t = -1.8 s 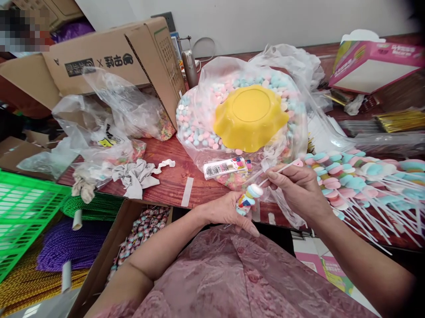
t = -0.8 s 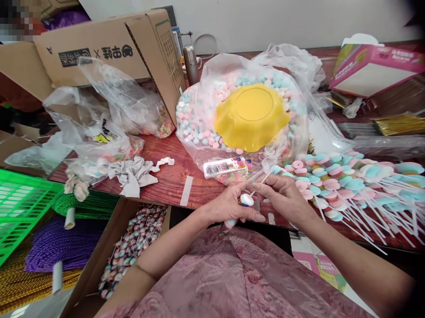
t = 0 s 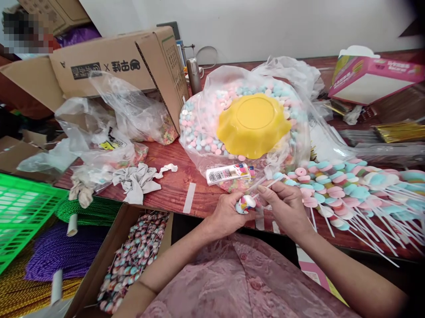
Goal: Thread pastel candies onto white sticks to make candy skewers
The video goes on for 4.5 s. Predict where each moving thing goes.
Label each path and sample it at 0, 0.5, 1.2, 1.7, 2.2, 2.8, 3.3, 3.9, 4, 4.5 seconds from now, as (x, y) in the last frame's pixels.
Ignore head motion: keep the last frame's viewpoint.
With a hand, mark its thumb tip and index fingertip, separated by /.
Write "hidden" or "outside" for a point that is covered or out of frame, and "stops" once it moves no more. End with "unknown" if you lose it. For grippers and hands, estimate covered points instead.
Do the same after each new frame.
pastel candy skewer: (248, 202) (250, 211) (247, 201) (243, 215) (234, 202) (238, 206) (257, 212) (238, 225) (233, 230) (256, 196)
printed clear candy wrapper: (242, 206) (242, 214) (239, 202) (238, 221) (233, 204) (237, 209) (255, 221) (234, 228) (230, 232) (256, 196)
left hand: (265, 218)/(257, 204) (261, 244)/(247, 228) (243, 200)/(242, 193) (248, 241)/(251, 231) (261, 218)/(258, 208) (247, 194)/(243, 207) (260, 197)/(260, 207) (258, 211)/(250, 224) (260, 218)/(249, 229) (251, 198)/(247, 211)
right hand: (258, 186)/(264, 202) (257, 198)/(261, 211) (261, 191)/(263, 203) (257, 194)/(259, 194) (247, 192)/(245, 192) (258, 186)/(250, 190) (263, 197)/(261, 203) (265, 209)/(246, 207) (264, 212)/(254, 216) (311, 145)/(313, 155)

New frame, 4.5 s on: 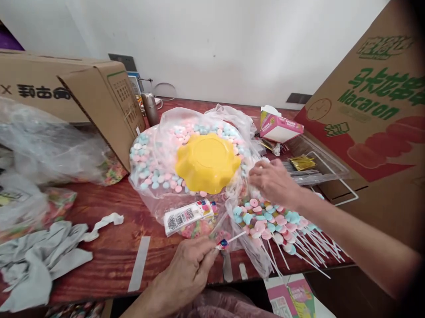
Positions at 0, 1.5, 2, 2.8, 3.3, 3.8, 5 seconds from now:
pastel candy skewer: (220, 246) (191, 258) (198, 267) (182, 274) (178, 283) (164, 285) (174, 279)
printed clear candy wrapper: (220, 246) (191, 258) (198, 267) (180, 288) (176, 292) (163, 294) (174, 279)
bunch of gold twist ties: hidden hidden hidden (225, 218) (220, 225) (214, 221) (219, 221)
left hand: (215, 250)/(212, 268) (189, 264)/(188, 285) (195, 274)/(199, 289) (186, 265)/(190, 279) (185, 261)/(186, 274) (172, 260)/(176, 271) (186, 272)/(189, 285)

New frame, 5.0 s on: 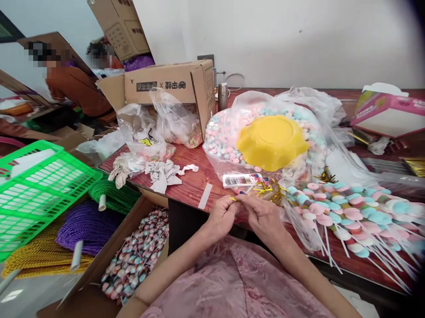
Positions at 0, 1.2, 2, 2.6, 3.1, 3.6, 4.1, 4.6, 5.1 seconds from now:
pastel candy skewer: (231, 203) (248, 205) (234, 230) (238, 218) (242, 185) (240, 184) (179, 212) hidden hidden
printed clear candy wrapper: (231, 203) (248, 205) (229, 226) (238, 218) (241, 180) (241, 180) (179, 212) hidden hidden
gold twist tie: (233, 199) hidden (247, 224) (241, 223) (245, 198) (237, 196) hidden hidden hidden
left hand: (240, 202)/(240, 211) (252, 206)/(244, 219) (242, 234)/(245, 242) (236, 232)/(236, 222) (250, 184)/(258, 194) (233, 199)/(236, 182) (182, 224)/(183, 217) (246, 184)/(246, 184) (243, 181)/(244, 185)
right hand: (247, 203)/(232, 198) (250, 208)/(250, 217) (268, 247)/(244, 243) (249, 220)/(249, 227) (246, 193)/(254, 205) (239, 197)/(242, 209) (205, 218)/(200, 221) (244, 231)/(232, 227) (386, 211)/(378, 204)

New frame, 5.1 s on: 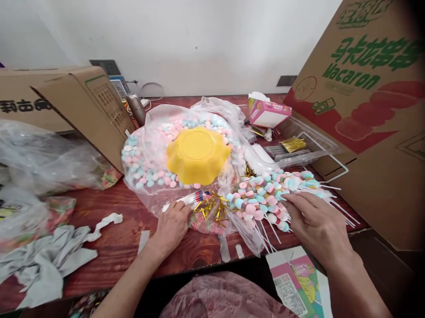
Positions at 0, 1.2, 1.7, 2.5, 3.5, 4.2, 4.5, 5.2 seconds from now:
pastel candy skewer: hidden (248, 203) (226, 206) (223, 241) (206, 254) (201, 265) (213, 250) (213, 253)
printed clear candy wrapper: (189, 200) (192, 200) (179, 207) (195, 248) (191, 261) (188, 285) (198, 262) (198, 275)
left hand: (185, 210)/(188, 214) (184, 209)/(183, 213) (182, 217)/(180, 220) (186, 252)/(188, 249) (203, 270)/(190, 269) outside/(186, 306) (203, 289)/(204, 275) outside/(196, 309)
right hand: (289, 203)/(283, 199) (269, 217)/(264, 213) (247, 217)/(242, 213) (251, 236)/(238, 238) (234, 241)/(219, 249) (226, 246)/(215, 251) (236, 232)/(229, 240) (233, 236)/(228, 236)

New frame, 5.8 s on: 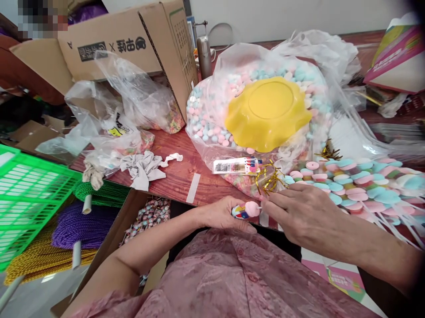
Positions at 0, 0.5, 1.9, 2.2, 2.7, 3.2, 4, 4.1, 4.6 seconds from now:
pastel candy skewer: (248, 209) (245, 211) (231, 203) (237, 209) (237, 215) (222, 224) (218, 227) (218, 228) (212, 205)
printed clear candy wrapper: (238, 212) (243, 212) (231, 205) (233, 215) (233, 220) (217, 228) (213, 229) (213, 229) (207, 210)
left hand: (258, 236)/(253, 226) (268, 233)/(261, 220) (239, 192)/(233, 207) (245, 196)/(239, 211) (254, 202)/(245, 213) (243, 215)/(228, 222) (242, 214)/(229, 225) (243, 219)/(231, 227) (222, 193)/(219, 202)
right hand: (278, 208)/(270, 215) (263, 211)/(258, 217) (247, 198)/(242, 189) (262, 191)/(261, 194) (251, 193)/(248, 198) (249, 210)/(239, 205) (251, 213)/(237, 212) (250, 212)/(246, 218) (242, 158)/(238, 162)

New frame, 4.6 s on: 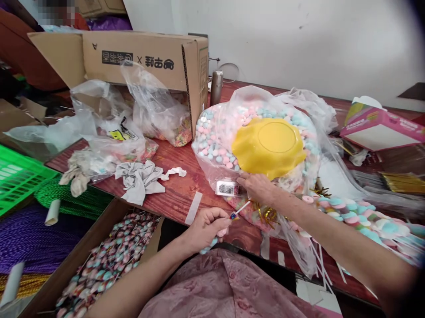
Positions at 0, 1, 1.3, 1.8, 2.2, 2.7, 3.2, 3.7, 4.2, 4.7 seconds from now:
pastel candy skewer: (221, 231) (228, 231) (228, 232) (242, 236) (237, 248) (242, 292) (248, 267) (253, 246) (244, 230) hidden
printed clear candy wrapper: (216, 238) (225, 238) (225, 239) (241, 238) (233, 255) (235, 291) (244, 273) (252, 258) (244, 231) hidden
gold twist tie: hidden (235, 213) (235, 216) (250, 228) (246, 236) (263, 274) (258, 245) (253, 222) (247, 227) hidden
left hand: (235, 220)/(227, 229) (234, 215)/(234, 225) (238, 216)/(236, 220) (251, 230)/(251, 236) (253, 234)/(246, 236) (260, 297)/(268, 271) (253, 248)/(250, 250) (251, 211)/(250, 191) (251, 235)/(258, 229) (179, 224)/(180, 216)
right hand: (247, 183)/(241, 185) (237, 213)/(228, 208) (242, 220)/(238, 203) (254, 229)/(250, 234) (255, 234)/(254, 243) (274, 289)/(255, 283) (271, 245)/(265, 253) (261, 231)/(260, 244) (251, 228)/(251, 237) (236, 242)/(227, 244)

